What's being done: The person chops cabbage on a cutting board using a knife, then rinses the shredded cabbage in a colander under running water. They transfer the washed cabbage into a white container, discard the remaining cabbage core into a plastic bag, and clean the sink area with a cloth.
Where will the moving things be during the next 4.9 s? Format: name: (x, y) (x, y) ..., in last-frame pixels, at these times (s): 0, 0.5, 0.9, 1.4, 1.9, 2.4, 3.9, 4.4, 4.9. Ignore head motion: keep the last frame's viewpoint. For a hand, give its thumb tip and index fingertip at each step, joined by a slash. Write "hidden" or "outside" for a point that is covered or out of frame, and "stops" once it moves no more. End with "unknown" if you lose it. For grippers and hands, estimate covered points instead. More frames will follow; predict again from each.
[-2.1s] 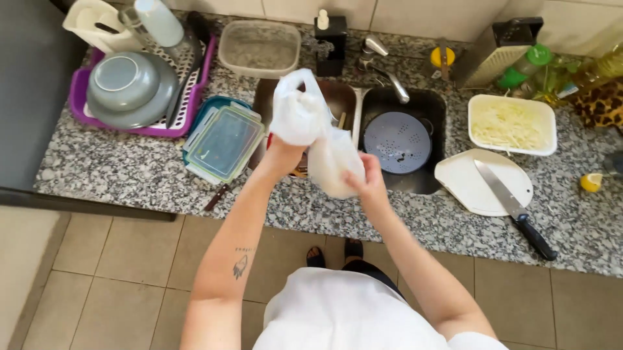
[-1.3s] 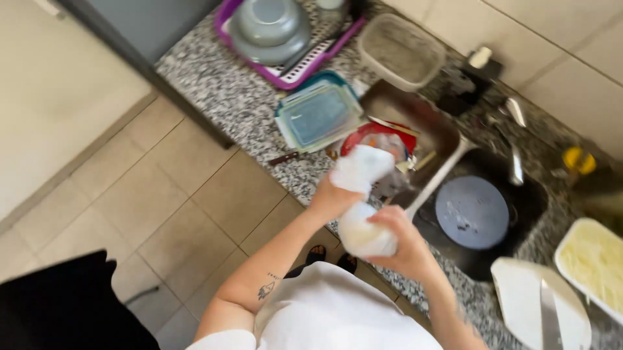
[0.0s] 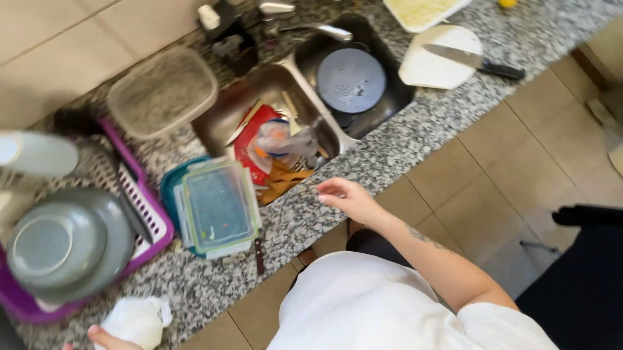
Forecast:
large black-handled knife: (473, 61) (473, 61) (473, 57) (506, 60) stops
blue colander: (350, 81) (350, 81) (350, 81) (350, 81) (350, 81) (350, 71) (370, 9) (365, 51) (358, 89)
chrome faucet: (302, 25) (302, 25) (302, 25) (302, 25) (292, 45) (299, 20) (296, 29) stops
right hand: (322, 198)/(316, 190) (461, 121)/(460, 119) (502, 71)/(501, 53) (521, 76)/(526, 62) (382, 86)/(385, 94) (372, 89)/(374, 87) (403, 37)/outside (403, 45)/(403, 43) (376, 51)/(374, 52)

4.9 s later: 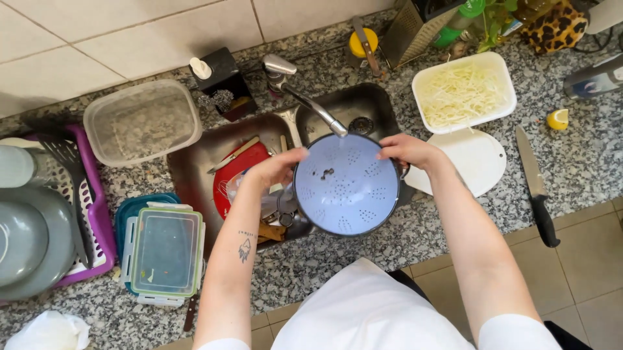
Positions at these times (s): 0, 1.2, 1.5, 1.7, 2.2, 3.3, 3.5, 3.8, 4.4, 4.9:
large black-handled knife: (535, 187) (535, 187) (535, 187) (535, 187) (535, 187) (535, 187) (535, 187) (534, 187) (420, 189) (336, 147)
blue colander: (347, 184) (325, 177) (336, 155) (351, 144) (353, 154) (347, 156) stops
left hand: (304, 156)/(309, 152) (303, 196)/(278, 174) (317, 183)/(294, 162) (331, 174)/(308, 153) (342, 174)/(322, 174) (292, 98)/(308, 61) (303, 132)/(306, 92) (320, 200)/(322, 184) (317, 157)/(317, 143) (284, 66)/(274, 53)
right hand: (378, 155)/(376, 151) (339, 148)/(341, 134) (363, 161)/(378, 153) (372, 169)/(384, 159) (375, 182)/(384, 173) (443, 222)/(440, 212) (482, 224)/(485, 213) (533, 219)/(554, 210) (445, 221)/(447, 204) (362, 164)/(361, 146)

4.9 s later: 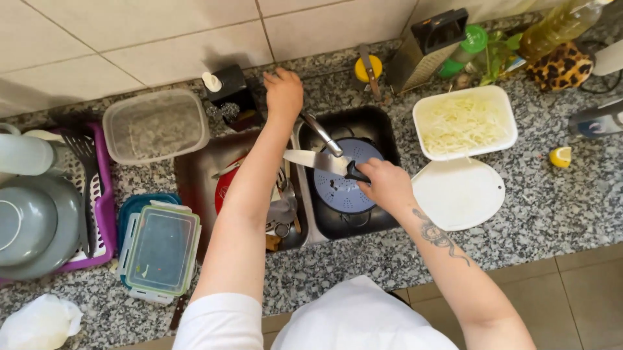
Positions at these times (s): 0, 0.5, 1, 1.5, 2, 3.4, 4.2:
large black-handled knife: (336, 165) (338, 162) (378, 178) (369, 220) (420, 221) (543, 193) (541, 194)
white cutting board: (458, 192) (458, 192) (458, 192) (458, 192) (458, 192) (253, 282) (239, 279)
chrome faucet: (306, 117) (310, 119) (310, 118) (314, 127) stops
left hand: (295, 85)/(286, 73) (294, 85)/(287, 69) (294, 86)/(286, 70) (307, 141)/(309, 114) (339, 230)/(337, 225) (226, 338)/(222, 331) (182, 330)/(182, 326)
right hand: (359, 184)/(359, 167) (352, 172)/(355, 164) (400, 176)/(395, 190) (385, 237)/(384, 221) (452, 262)/(453, 245) (538, 217)/(552, 203) (473, 243)/(476, 234)

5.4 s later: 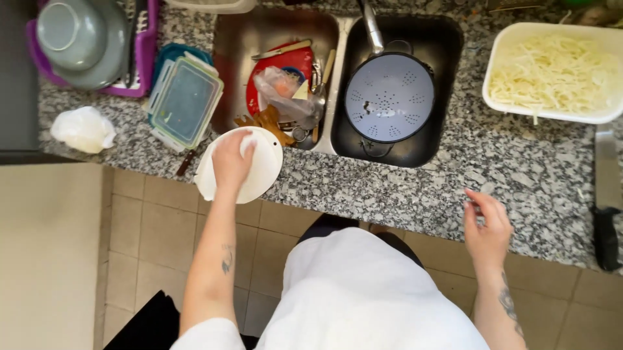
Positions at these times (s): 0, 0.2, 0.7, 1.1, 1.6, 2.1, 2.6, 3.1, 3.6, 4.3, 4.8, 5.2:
orange cleaning cloth: (265, 122) (270, 123) (247, 87) (228, 23) (288, 36) (272, 54) (275, 60) (282, 53) (279, 54) (301, 35) (277, 52) (266, 32)
chrome faucet: (369, 21) (369, 21) outside outside outside outside stops
left hand: (254, 142)/(253, 134) (263, 114)/(259, 114) (257, 107)/(247, 99) (249, 52)/(236, 30) (293, 36)/(297, 32) (285, 53)/(279, 41) (277, 53)/(277, 50) (300, 52)/(292, 51) (290, 49)/(289, 50) (325, 83)/(319, 58) (280, 50)/(282, 34) (278, 77)/(285, 75)
right hand: (469, 203)/(467, 192) (443, 189)/(440, 179) (335, 48)/(372, 12) outside outside (280, 57)/(283, 40) (268, 55)/(273, 40) (307, 27)/(306, 31) (285, 76)/(297, 55) (304, 20)/(313, 18) (287, 78)/(290, 58) (269, 50)/(270, 53)

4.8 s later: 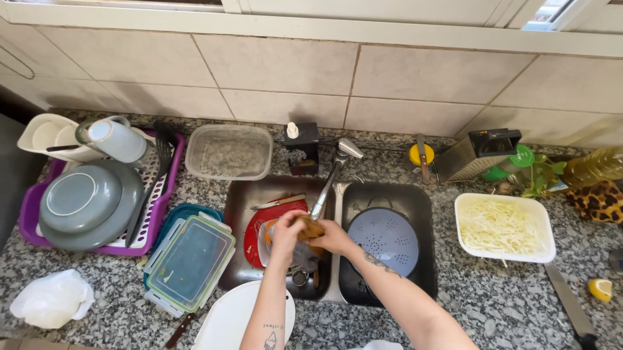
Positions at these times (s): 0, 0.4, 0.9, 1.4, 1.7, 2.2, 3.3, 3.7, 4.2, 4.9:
orange cleaning cloth: (311, 231) (308, 220) (308, 263) (305, 263) (305, 247) (320, 262) (311, 215) (307, 196) (355, 187) (345, 267)
left hand: (305, 225)/(306, 212) (304, 248)/(310, 245) (297, 236)/(298, 236) (311, 271)/(310, 266) (295, 245)/(298, 247) (298, 273)/(309, 253) (279, 240)/(275, 236) (293, 240)/(285, 209) (297, 250)/(295, 241) (328, 274)/(314, 264)
right hand: (307, 243)/(306, 226) (298, 226)/(296, 226) (297, 257)/(302, 249) (299, 252)/(298, 247) (305, 257)/(306, 233) (307, 276)/(309, 268) (285, 232)/(279, 220) (325, 196)/(317, 184) (370, 190)/(354, 166) (358, 255)/(357, 240)

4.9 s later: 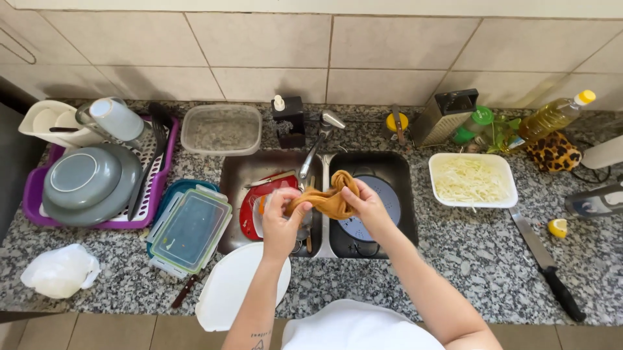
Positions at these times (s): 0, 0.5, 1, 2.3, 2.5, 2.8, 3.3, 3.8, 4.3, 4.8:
large black-handled knife: (544, 262) (544, 262) (544, 262) (544, 262) (544, 262) (544, 262) (544, 262) (544, 262) (539, 259) (529, 267)
orange cleaning cloth: (326, 199) (299, 223) (302, 217) (302, 250) (324, 215) (311, 224) (405, 270) outside outside outside
left hand: (311, 202)/(299, 197) (274, 202)/(268, 197) (305, 219)/(301, 200) (291, 214)/(274, 190) (278, 213)/(267, 200) (277, 214)/(301, 209) (400, 249)/(401, 242) (521, 308)/(519, 301) (589, 299)/(599, 301) (580, 283)/(578, 279)
right hand: (337, 189)/(336, 180) (306, 233)/(305, 211) (311, 211)/(313, 202) (315, 237)/(315, 235) (324, 214)/(326, 207) (311, 233)/(310, 221) (403, 266)/(418, 243) outside outside outside

